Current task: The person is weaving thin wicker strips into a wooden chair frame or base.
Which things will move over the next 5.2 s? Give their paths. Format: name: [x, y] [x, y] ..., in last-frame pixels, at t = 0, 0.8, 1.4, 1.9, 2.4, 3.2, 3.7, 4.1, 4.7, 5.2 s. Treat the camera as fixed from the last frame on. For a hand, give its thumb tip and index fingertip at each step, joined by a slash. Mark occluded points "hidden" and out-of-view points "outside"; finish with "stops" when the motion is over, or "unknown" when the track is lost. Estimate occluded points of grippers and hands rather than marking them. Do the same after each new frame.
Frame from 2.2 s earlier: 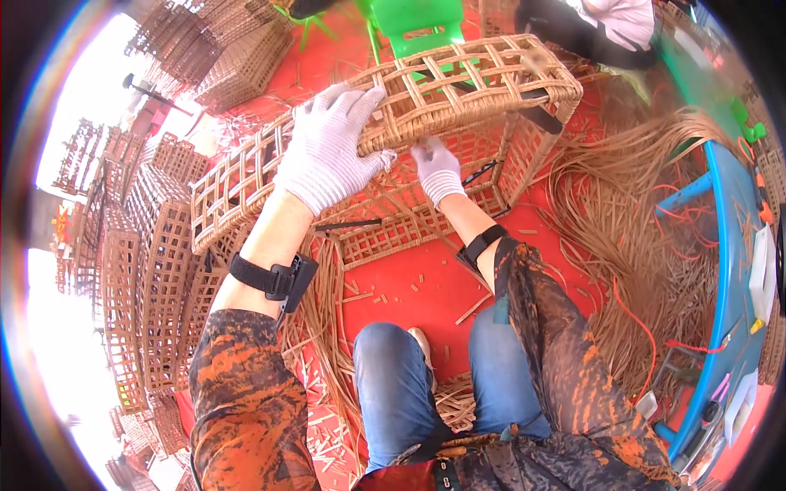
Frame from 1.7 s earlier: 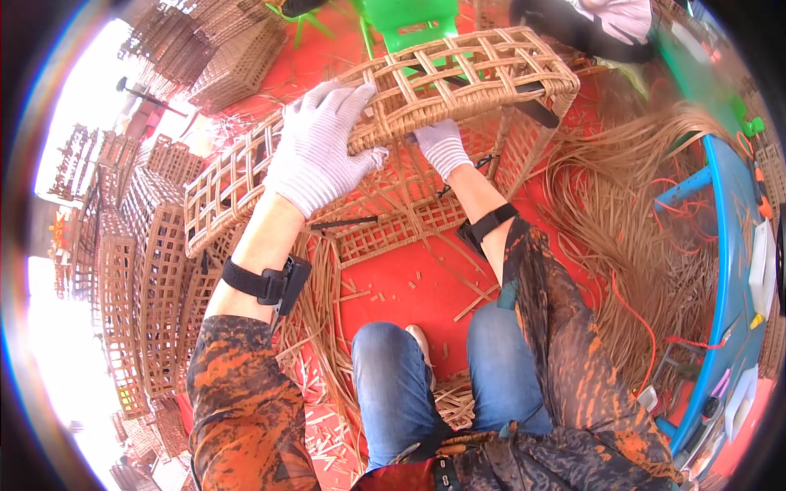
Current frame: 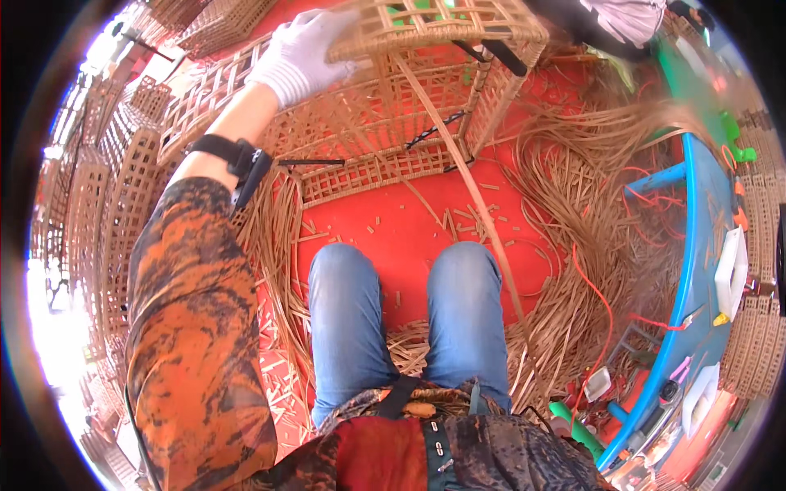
woven wicker frame: [368, 98] [327, 117] [325, 114] [324, 112] [323, 119] [327, 122] [344, 146] [352, 183] [359, 164] [362, 168]
thin wicker strip: [461, 166] [407, 151] stops
thin wicker strip: hidden hidden hidden [322, 129] [298, 188] [299, 256] stops
left hand: [347, 60]/[359, 11] [347, 178]/[345, 158] [351, 87]/[333, 102] [342, 165]/[343, 163] [283, 318]/[280, 312] [230, 185]/[208, 148] [246, 188]/[249, 140] [242, 200]/[246, 150] [243, 133]/[252, 90] [244, 148]/[243, 106]
right hand: [550, 426]/[552, 426] [402, 51]/[416, 20] unknown

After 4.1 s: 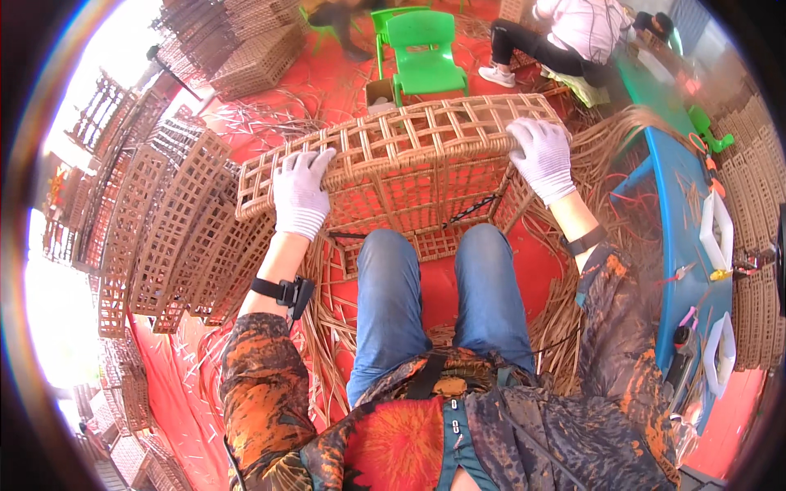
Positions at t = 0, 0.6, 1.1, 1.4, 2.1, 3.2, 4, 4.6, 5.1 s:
woven wicker frame: [405, 178] [405, 172] [408, 173] [404, 174] [405, 172] [401, 153] [408, 149] [394, 141] [396, 137]
thin wicker strip: [440, 203] [440, 203] [440, 203] [440, 203] [440, 203] [440, 203] [448, 143] [430, 129] [427, 132]
left hand: [319, 188]/[331, 150] [318, 144]/[327, 114] [319, 154]/[323, 124] [320, 158]/[323, 126] [324, 148]/[324, 115] [330, 122]/[331, 97] [411, 117]/[401, 109] [421, 118]/[420, 126] [411, 123]/[411, 123]
right hand: [516, 151]/[510, 129] [490, 122]/[497, 88] [490, 140]/[499, 99] [489, 141]/[500, 101] [487, 131]/[498, 92] [475, 101]/[480, 71] [442, 124]/[444, 131] [448, 146]/[432, 137] [420, 123]/[415, 117]

